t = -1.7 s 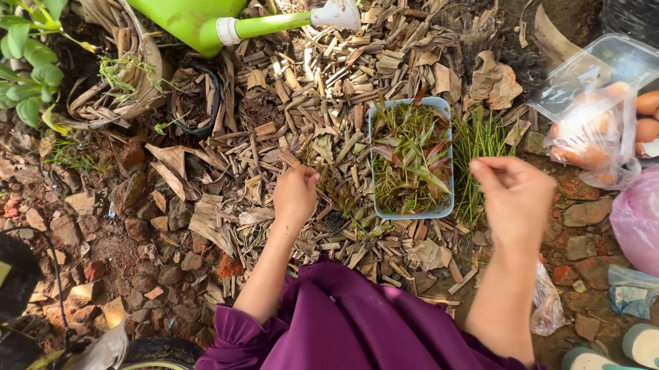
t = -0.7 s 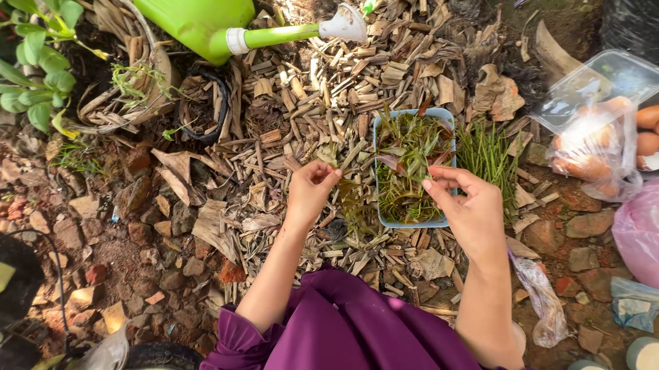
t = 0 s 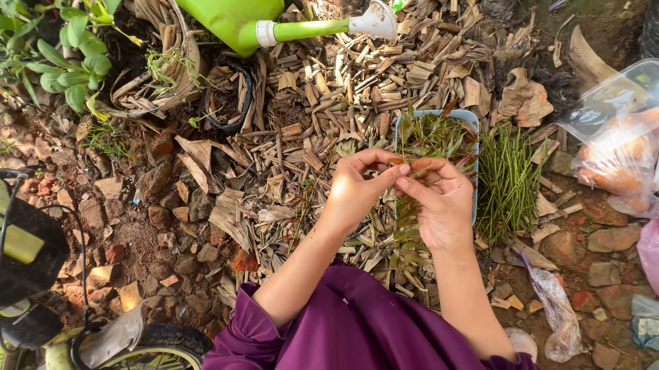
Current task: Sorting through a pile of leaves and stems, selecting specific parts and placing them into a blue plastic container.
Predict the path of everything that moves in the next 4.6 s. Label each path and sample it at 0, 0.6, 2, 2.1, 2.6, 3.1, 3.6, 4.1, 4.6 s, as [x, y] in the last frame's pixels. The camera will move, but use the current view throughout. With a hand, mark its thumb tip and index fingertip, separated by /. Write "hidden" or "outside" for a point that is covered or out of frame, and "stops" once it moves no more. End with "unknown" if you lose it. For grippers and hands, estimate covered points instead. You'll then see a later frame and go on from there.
olive-green leafy sprig: [406, 206] [413, 195] [408, 187] [407, 184] [415, 216] [434, 169] [448, 175] hidden hidden
thin green stem with small leaves: [303, 211] [303, 211] [303, 211] [303, 211] [303, 211] [303, 211] [303, 211] [299, 194] [296, 181]
left hand: [403, 170]/[403, 165] [408, 162]/[414, 157] [382, 146]/[398, 148] [396, 156]/[409, 154] [353, 121]/[358, 120] [411, 179]/[416, 178] [422, 202]/[424, 203] [353, 168]/[355, 170] [318, 189]/[308, 187]
right hand: [404, 180]/[414, 164] [413, 183]/[419, 178] [413, 197]/[417, 193] [414, 193]/[418, 183] [412, 201]/[416, 196] [461, 161]/[458, 149] [468, 148]/[469, 144] [453, 184]/[463, 179] [443, 180]/[457, 165]

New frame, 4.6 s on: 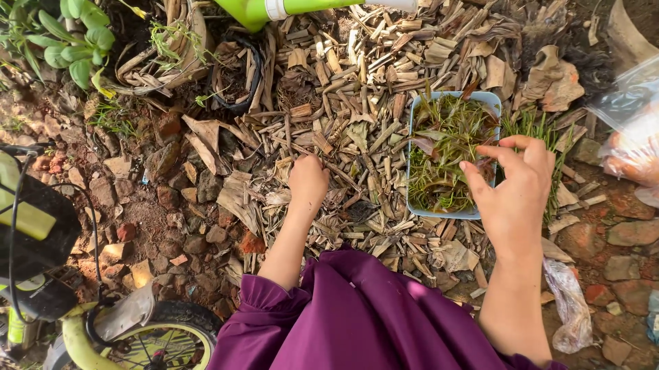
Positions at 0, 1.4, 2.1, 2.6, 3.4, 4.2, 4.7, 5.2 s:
thin green stem with small leaves: [306, 164] [426, 169] [422, 183] [463, 170] [482, 149] hidden hidden hidden
long green leafy stalk: hidden hidden hidden hidden [321, 145] [351, 186] [388, 171] [461, 161]
left hand: [328, 172]/[317, 171] [444, 153]/[444, 145] [397, 107]/[395, 104] [454, 172]/[455, 171] [329, 156]/[331, 168] [346, 173]/[339, 181] [387, 164]/[380, 167] [430, 185]/[441, 200]
right hand: [464, 169]/[481, 154] [446, 180]/[451, 176] [438, 192]/[444, 189] [476, 157]/[475, 154] [497, 163]/[491, 149] [477, 162]/[484, 147] [395, 191]/[391, 185] [477, 153]/[476, 148]

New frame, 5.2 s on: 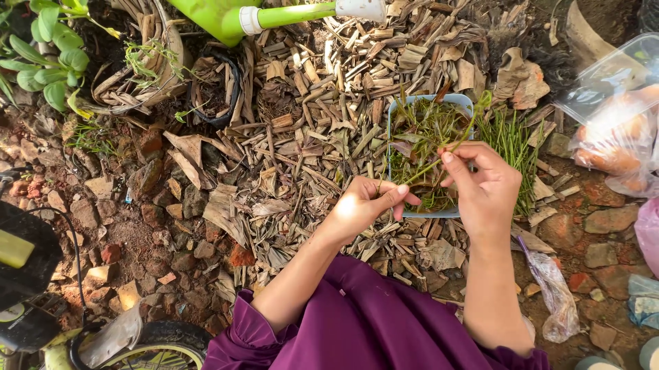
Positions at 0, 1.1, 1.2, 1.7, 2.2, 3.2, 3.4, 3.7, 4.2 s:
long green leafy stalk: [432, 164] [424, 182] hidden hidden hidden hidden hidden hidden hidden
sprig with purple leaves: hidden hidden hidden [280, 181] [301, 131] [438, 159] [416, 172] [441, 158] [425, 167]
left hand: [406, 189]/[417, 203] [343, 153]/[352, 149] [299, 160]/[306, 153] [296, 187]/[282, 196] [324, 173]/[322, 175] [437, 140]/[435, 139] [403, 120]/[401, 122] [427, 169]/[426, 167] [410, 155]/[404, 156]
right hand: [446, 155]/[445, 151] [427, 197]/[443, 201] [426, 193]/[449, 198] [396, 198]/[413, 196] [380, 193]/[378, 184] [438, 181]/[444, 179] [423, 195]/[428, 195] [460, 153]/[455, 150] [438, 196]/[453, 191]

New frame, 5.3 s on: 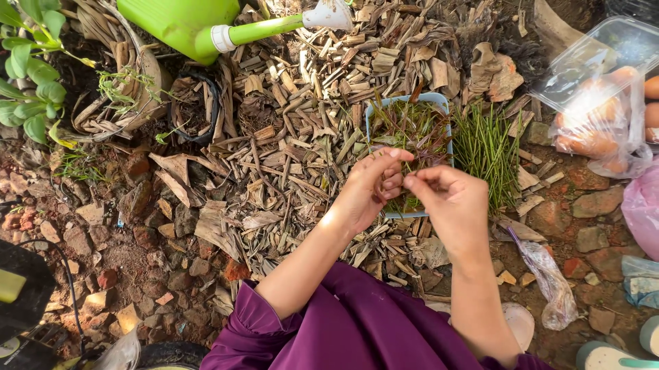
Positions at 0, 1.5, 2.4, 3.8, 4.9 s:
blue plastic container of leaves: [410, 153] [407, 161] [395, 170] [213, 171] [266, 179]
left hand: [400, 156]/[407, 161] [374, 198]/[363, 163] [359, 197]/[351, 165] [194, 210]/[192, 188] [244, 206]/[238, 177]
right hand: [406, 187]/[406, 180] [454, 166]/[455, 156] [429, 160]/[426, 166] [322, 198]/[314, 191] [367, 145]/[366, 142]

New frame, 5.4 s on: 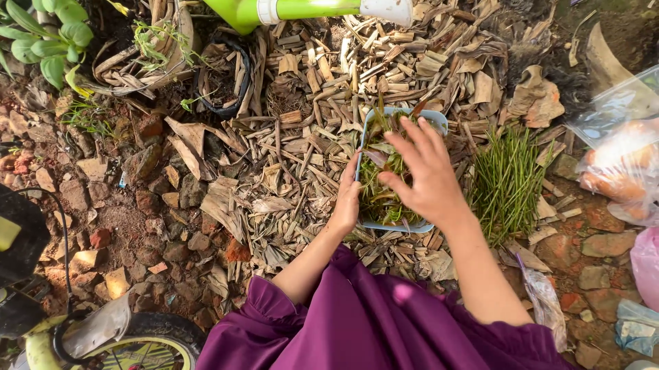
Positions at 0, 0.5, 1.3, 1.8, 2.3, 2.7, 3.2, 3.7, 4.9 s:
left hand: [357, 181]/[357, 154] [359, 184]/[355, 147] [345, 165]/[355, 151] [348, 168]/[358, 148] [345, 181]/[348, 164] [360, 204]/[350, 153] [313, 164]/[307, 138] [333, 149]/[317, 123] [351, 102]/[319, 78]
right hand: [383, 170]/[388, 134] [370, 189]/[371, 158] [385, 208]/[380, 161] [409, 182]/[380, 149] [394, 199]/[378, 156] [398, 177]/[399, 150] [420, 161]/[413, 146] [416, 170]/[423, 148] [342, 161]/[346, 121]

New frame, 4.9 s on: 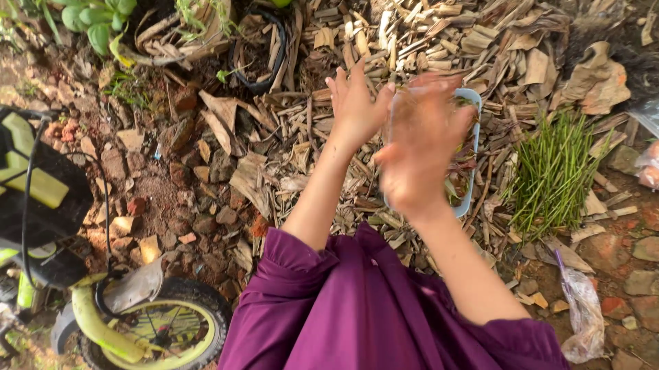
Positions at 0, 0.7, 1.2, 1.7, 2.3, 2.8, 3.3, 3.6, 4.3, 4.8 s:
left hand: [392, 79]/[361, 52] [387, 131]/[376, 112] [388, 144]/[382, 114] [434, 171]/[445, 133] [439, 188]/[457, 144] [444, 193]/[452, 136] [426, 174]/[423, 117] [406, 166]/[394, 110] [399, 165]/[387, 115] [384, 185]/[383, 157]
right hand: [382, 137]/[392, 93] [491, 190]/[495, 183] [525, 178]/[535, 161] [478, 179]/[480, 177] [547, 170]/[561, 155] [532, 183]/[534, 181] [466, 180]/[473, 171] [472, 182]/[471, 166] [402, 201]/[396, 192] [443, 189]/[440, 180]

